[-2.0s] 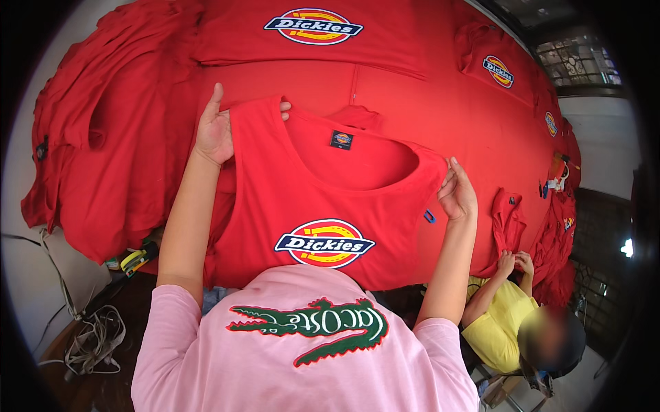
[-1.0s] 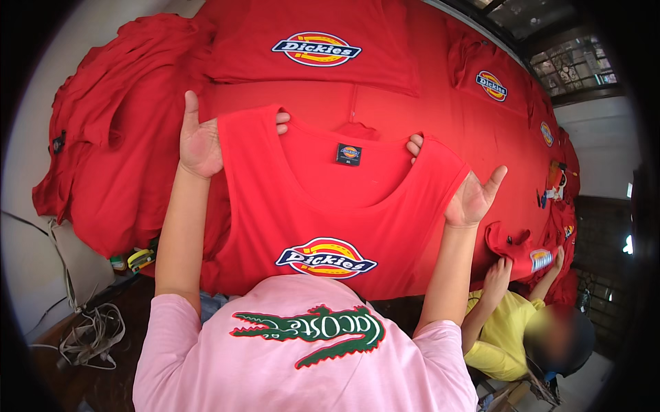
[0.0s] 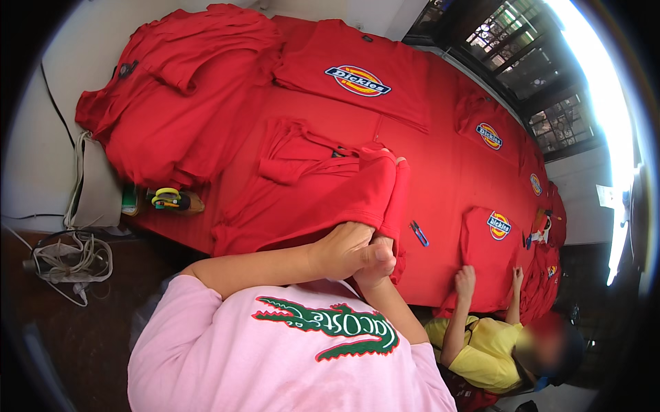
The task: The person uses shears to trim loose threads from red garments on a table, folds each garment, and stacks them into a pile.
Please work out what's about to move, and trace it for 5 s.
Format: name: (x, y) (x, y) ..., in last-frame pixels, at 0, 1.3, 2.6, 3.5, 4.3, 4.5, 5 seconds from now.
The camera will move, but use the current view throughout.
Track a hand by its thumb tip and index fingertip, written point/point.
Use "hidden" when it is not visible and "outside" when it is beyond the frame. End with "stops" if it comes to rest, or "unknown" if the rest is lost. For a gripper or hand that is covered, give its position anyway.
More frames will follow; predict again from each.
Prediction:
red Dickies tank top: (335, 211) (324, 229) stops
blue thread snips: (420, 234) (413, 230) (382, 193) (371, 192) (375, 201) (388, 193) (381, 199)
left hand: (385, 252)/(382, 222) (330, 154)/(334, 141) (356, 192)/(365, 186) (354, 191)/(353, 184) (344, 175)/(352, 179) (342, 174)/(349, 179) (337, 175)/(339, 181)
right hand: (366, 242)/(360, 244) (413, 236)/(421, 227) (372, 199)/(378, 193) (365, 198)/(368, 198) (363, 199)/(365, 200) (377, 192)/(380, 192) (365, 202)/(363, 201)

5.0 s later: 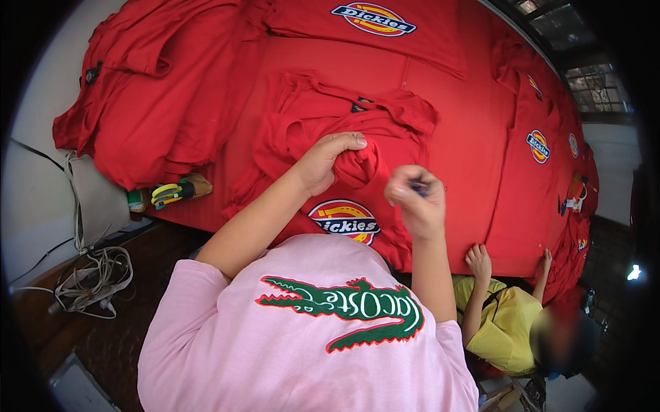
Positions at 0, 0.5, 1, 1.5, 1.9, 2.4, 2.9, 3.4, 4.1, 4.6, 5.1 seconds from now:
red Dickies tank top: (345, 209) (355, 204) (359, 199) (359, 198) (359, 195) (361, 197) (360, 202) (356, 205) (372, 216) (433, 207) (423, 30)
blue thread snips: (419, 187) (448, 149) (450, 123) (415, 141) (462, 158) (456, 162) stops
left hand: (361, 142)/(363, 149) (330, 141)/(341, 130) (314, 95)/(315, 76) (316, 154)/(315, 143) (365, 100)/(364, 99) (337, 71)/(337, 74) (281, 215)/(273, 198) (248, 199)/(242, 197) (203, 219)/(199, 201) (156, 131)/(164, 72) outside
right hand: (397, 181)/(394, 179) (432, 146)/(442, 135) (424, 125)/(442, 115) (410, 137)/(411, 135) (458, 156)/(463, 154) (443, 182)/(447, 177) (417, 225)/(421, 216) (440, 208)/(439, 215) (495, 237)/(499, 227) (583, 220)/(599, 186) (577, 60)/(574, 48)

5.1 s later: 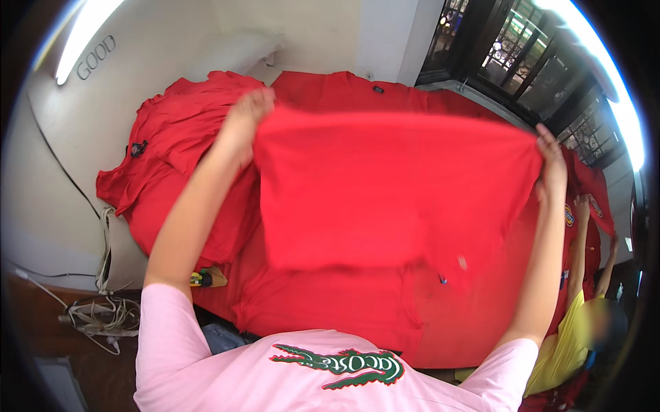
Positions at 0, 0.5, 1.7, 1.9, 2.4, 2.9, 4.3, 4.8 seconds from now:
red Dickies tank top: (392, 170) (377, 85) (368, 144) stops
blue thread snips: (442, 278) (442, 278) (395, 269) (436, 210) (415, 211) (373, 229) (366, 217) (386, 239)
red Dickies tank top: (330, 299) (330, 299) (331, 290) (340, 284) (341, 281) (335, 289) (336, 284) (335, 294)
left hand: (272, 106)/(272, 98) (277, 84)/(281, 78) (296, 206)/(298, 199) (314, 234)/(318, 226) (319, 202)/(320, 192) (365, 213)/(364, 217) (354, 198)/(353, 201) (343, 243)/(346, 236)
right hand: (538, 139)/(536, 126) (483, 139)/(478, 122) (399, 269)/(395, 266) (427, 211)/(424, 208) (411, 210)/(415, 209) (368, 232)/(372, 231) (363, 221)/(370, 214) (377, 245)/(376, 233)

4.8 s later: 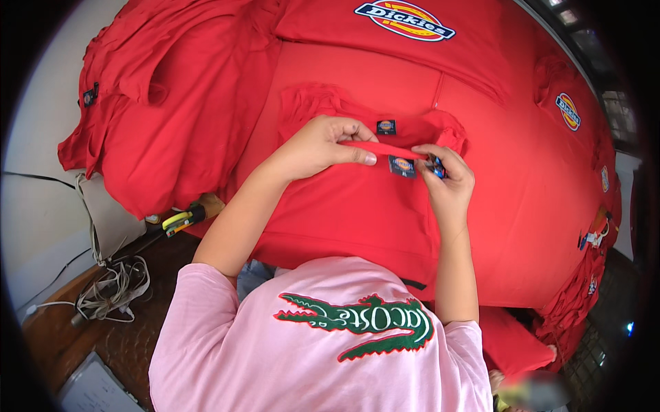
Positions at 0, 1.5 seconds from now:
blue thread snips: (436, 166) (414, 239)
red Dickies tank top: (356, 206) (359, 263)
left hand: (372, 159)/(375, 148) (366, 220)/(384, 210)
right hand: (418, 164)/(419, 148) (397, 238)/(404, 232)

